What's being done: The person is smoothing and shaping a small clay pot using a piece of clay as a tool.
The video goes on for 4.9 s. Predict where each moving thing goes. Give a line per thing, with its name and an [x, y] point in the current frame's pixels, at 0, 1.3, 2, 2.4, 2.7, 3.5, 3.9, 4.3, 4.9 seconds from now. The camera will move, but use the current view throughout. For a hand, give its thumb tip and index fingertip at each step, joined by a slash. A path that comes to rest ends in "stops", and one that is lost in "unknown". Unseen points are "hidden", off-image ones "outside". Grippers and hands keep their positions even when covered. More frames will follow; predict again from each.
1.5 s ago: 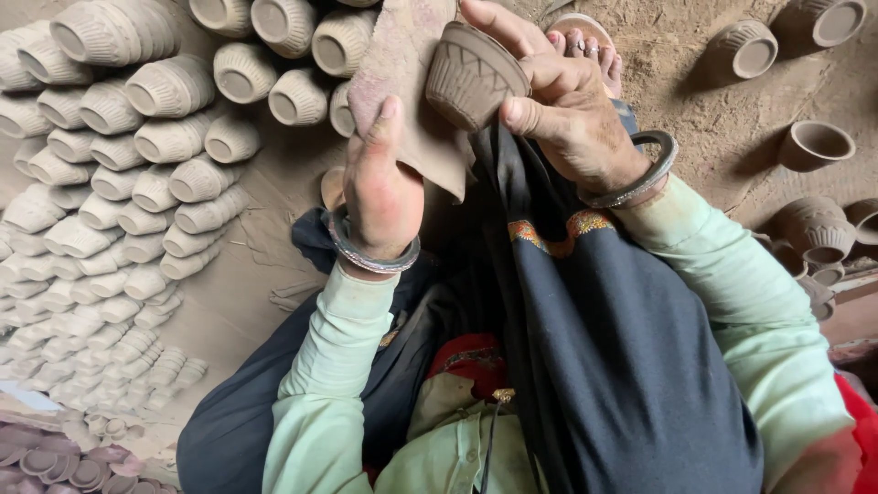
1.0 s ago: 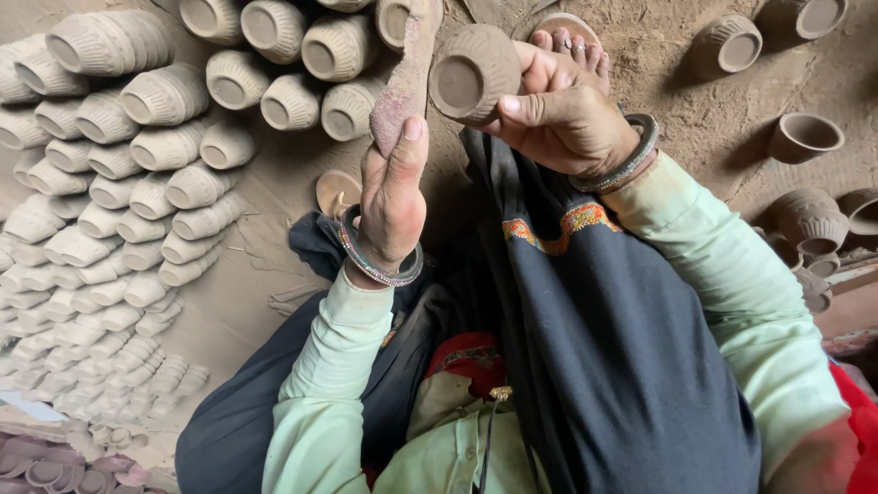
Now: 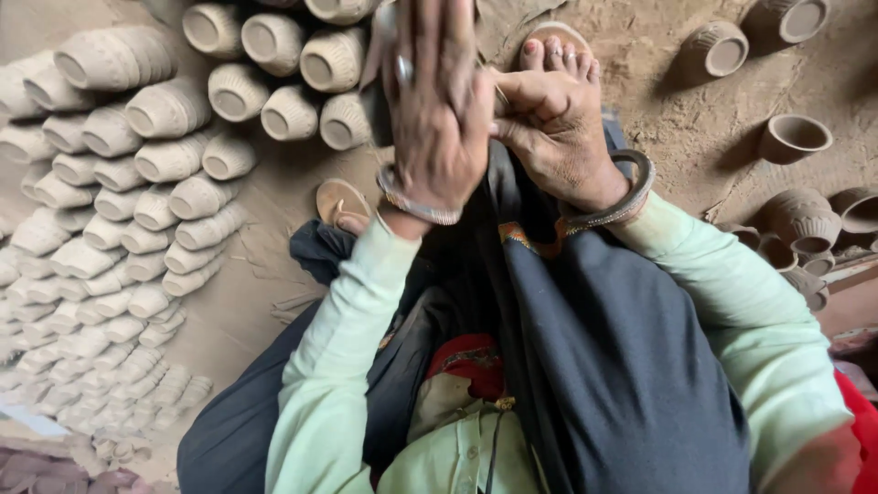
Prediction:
small carved clay pot: hidden [503, 50] [497, 67] [503, 70] [499, 68] [513, 56] [528, 47] [496, 72] [504, 67]
dusty sandpaper sheet: [380, 62] [424, 52] [440, 12] [447, 8] [449, 14] [430, 65] [452, 84] [442, 47] [455, 23]
left hand: [498, 87]/[482, 22] [384, 41]/outside [463, 38]/outside [466, 41]/outside [472, 39]/outside [506, 78]/[499, 14] [501, 91]/[486, 32] [413, 57]/[436, 16] [486, 58]/outside
right hand: [473, 132]/[475, 96] [530, 93]/[505, 48] [503, 112]/[502, 99] [501, 116]/[511, 98] [511, 105]/[515, 93] [509, 106]/[512, 82] [524, 90]/[524, 65] [509, 115]/[501, 80] [504, 110]/[507, 92]

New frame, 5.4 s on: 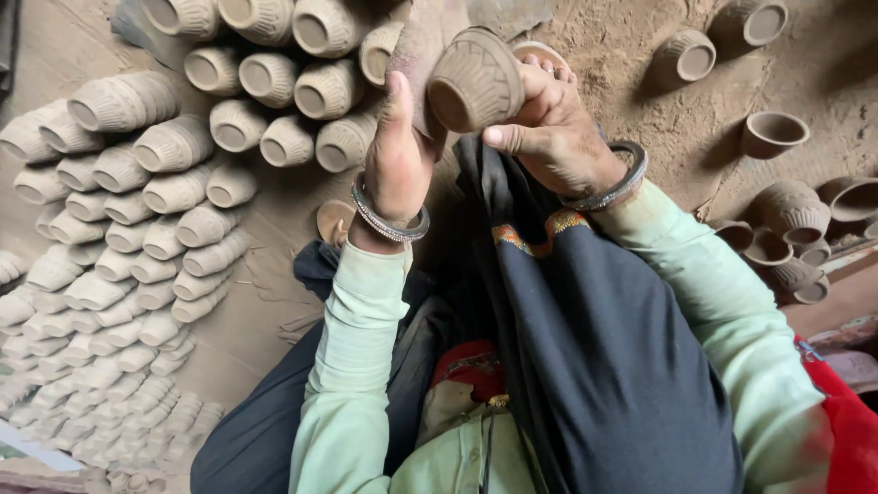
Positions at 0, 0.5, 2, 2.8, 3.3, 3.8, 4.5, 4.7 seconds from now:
small carved clay pot: [475, 81] hidden hidden hidden hidden [441, 168] [447, 163] [448, 165]
dusty sandpaper sheet: [425, 58] [433, 87] [443, 195] [442, 175] [427, 177] [436, 133] [440, 111] [384, 178]
left hand: [402, 71]/[427, 32] [405, 77]/[445, 46] [503, 237]/[526, 193] [500, 193]/[498, 121] [486, 197]/[477, 124] [413, 110]/[419, 60] [414, 75]/[435, 33] [493, 169]/[521, 116]
right hand: [491, 132]/[472, 92] [484, 135]/[488, 122] [451, 164]/[437, 149] [452, 153]/[458, 153] [463, 127]/[454, 91] [442, 148]/[457, 133] [447, 165]/[460, 134] [473, 133]/[466, 100]

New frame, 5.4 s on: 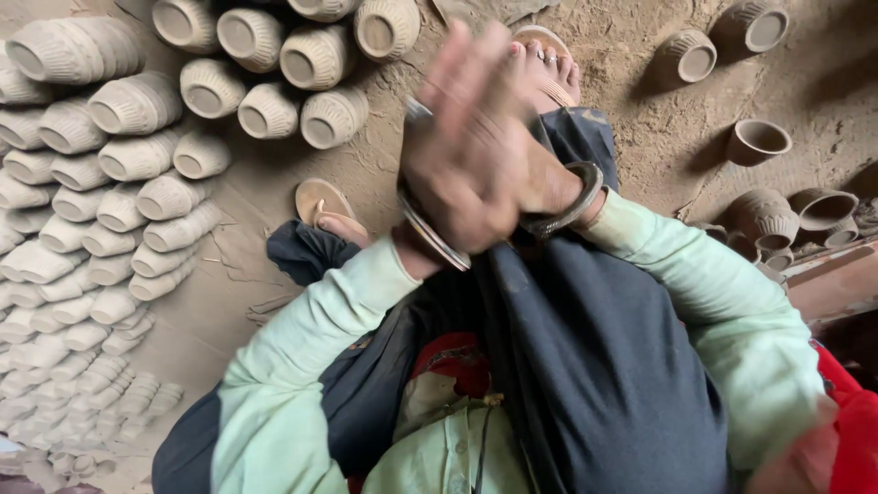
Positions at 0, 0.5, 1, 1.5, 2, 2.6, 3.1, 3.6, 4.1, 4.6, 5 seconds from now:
small carved clay pot: [463, 157] [465, 164] [481, 149] [495, 136] [513, 99] [503, 115] [507, 127] [520, 92] [492, 114] [497, 122] [475, 109]
dusty sandpaper sheet: [416, 144] [470, 109] [486, 63] [405, 119] [417, 131] [444, 154] [458, 147] [480, 160] [471, 177] [465, 179] [461, 141]
left hand: [473, 92]/[478, 37] [509, 74]/[527, 22] [511, 63]/[536, 32] [385, 65]/[415, 28] [470, 153]/[488, 97] [510, 170]/[500, 122] [485, 165]/[504, 135] [512, 169]/[513, 135] [504, 181]/[498, 141] [508, 176]/[508, 135] [499, 160]/[484, 112]
right hand: [464, 140]/[463, 134] [479, 156]/[488, 141] [513, 106]/[507, 74] [492, 88]/[511, 41] [507, 78]/[520, 43] [530, 64]/[492, 84] [517, 96]/[505, 84] [550, 65]/[502, 62] [505, 91]/[476, 99] [498, 87]/[484, 90] [486, 79]/[481, 69]

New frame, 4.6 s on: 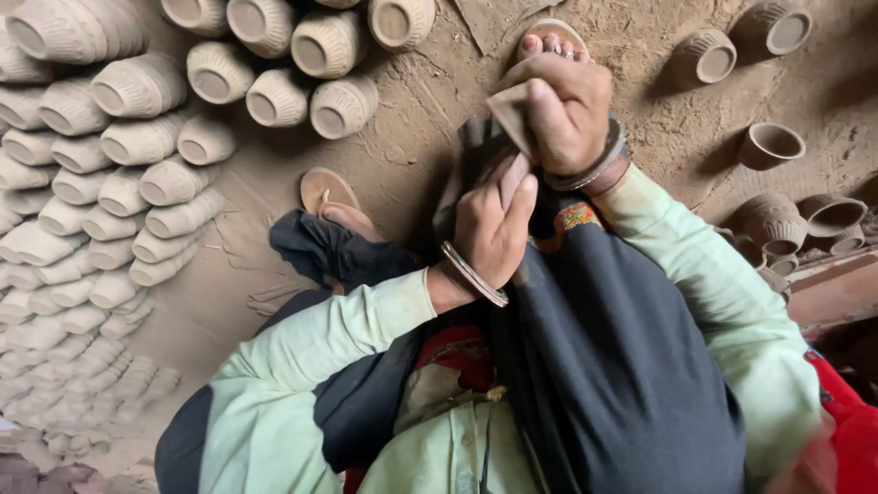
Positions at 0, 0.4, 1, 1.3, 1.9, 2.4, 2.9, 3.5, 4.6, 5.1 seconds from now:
small carved clay pot: [516, 115] [495, 101] [500, 110] [637, 12] [501, 53] [562, 85] [526, 82] [498, 46] [470, 96] [467, 101]
dusty sandpaper sheet: [480, 172] [479, 132] [468, 158] [428, 80] [464, 30] [384, 71] [387, 83] [429, 95] [410, 80] [411, 71]
left hand: [525, 170]/[527, 129] [516, 154]/[504, 104] [529, 177]/[538, 129] [394, 76]/[419, 24] [403, 42]/outside [362, 86]/[368, 38] [348, 91]/[373, 40] [398, 104]/[427, 59] [389, 106]/[411, 64] [404, 111]/[418, 64]
right hand: [520, 79]/[504, 82] [509, 70]/[502, 60] [522, 73]/[522, 76] [644, 9]/[631, 8] [500, 83]/[502, 33] [608, 28]/[526, 39] [559, 31]/[491, 40] [565, 28]/[510, 2] [511, 110]/[482, 91] [503, 122]/[473, 88]

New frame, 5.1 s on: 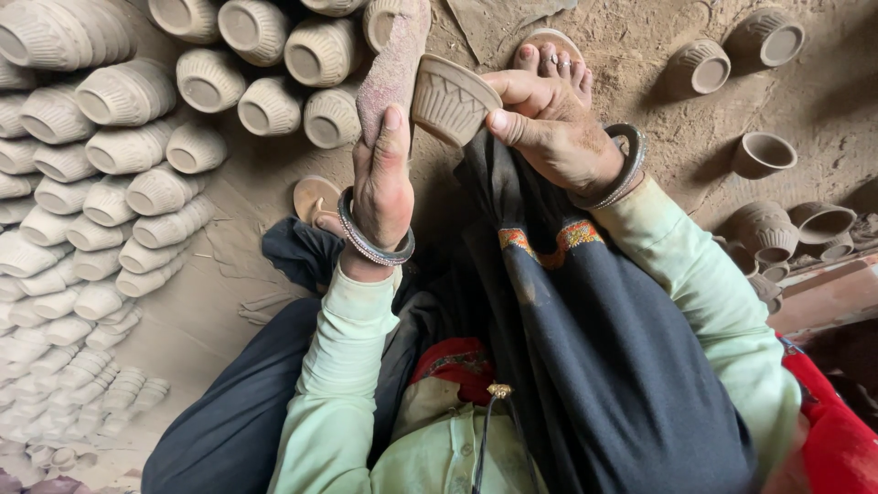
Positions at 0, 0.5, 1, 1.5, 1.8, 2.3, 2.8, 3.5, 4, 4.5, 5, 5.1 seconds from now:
small carved clay pot: [454, 102] [487, 104] [490, 106] [492, 107] [477, 116] [484, 114] [519, 109] [507, 130] [486, 118] [489, 119] [491, 120] [498, 98]
dusty sandpaper sheet: [395, 71] [408, 86] [480, 106] [461, 72] [447, 60] [433, 67] [435, 85] [475, 62] [455, 59] [481, 94] [478, 67] [470, 40]
left hand: [389, 113]/[403, 64] [474, 115]/[468, 37] [533, 129]/[531, 63] [462, 97]/[459, 102] [443, 83]/[452, 122] [435, 97]/[448, 102] [501, 126]/[499, 54] [500, 104]/[495, 31] [439, 77]/[449, 135] [525, 146]/[522, 78] [466, 89]/[478, 110] [452, 79]/[464, 130]
right hand: [491, 123]/[460, 88] [470, 149]/[467, 114] [505, 134]/[510, 123] [493, 152]/[497, 117] [490, 172]/[467, 130] [493, 163]/[479, 126] [498, 142]/[503, 124] [499, 154]/[497, 136] [485, 173]/[484, 92] [502, 143]/[501, 128] [498, 167]/[496, 120] [504, 155]/[497, 92]

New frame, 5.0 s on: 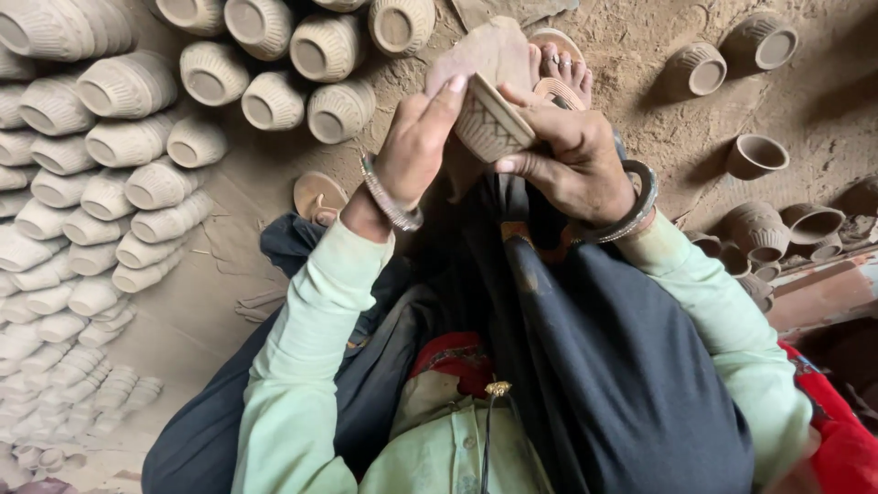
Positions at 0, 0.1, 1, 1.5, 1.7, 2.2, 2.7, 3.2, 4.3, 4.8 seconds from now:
small carved clay pot: [491, 121] [498, 99] [513, 80] [522, 70] [511, 77] [518, 64] [513, 67] [523, 68] [512, 76] [511, 68]
dusty sandpaper sheet: [477, 69] [469, 42] [496, 74] [401, 64] [422, 63] [445, 79] [441, 79] [461, 79] [435, 61] [459, 87]
left hand: [465, 90]/[477, 111] [451, 80]/[463, 132] [538, 120]/[537, 60] [380, 82]/[411, 106] [415, 106]/[435, 107] [433, 120]/[453, 148] [449, 123]/[454, 94] [492, 111]/[490, 62] [431, 78]/[448, 63] [460, 129]/[448, 63]
right hand: [498, 167]/[496, 121] [504, 156]/[497, 93] [512, 138]/[520, 88] [566, 90]/[531, 55] [569, 83]/[529, 43] [541, 108]/[519, 45] [518, 118]/[510, 79] [522, 110]/[515, 85] [538, 108]/[516, 61] [541, 96]/[515, 40]

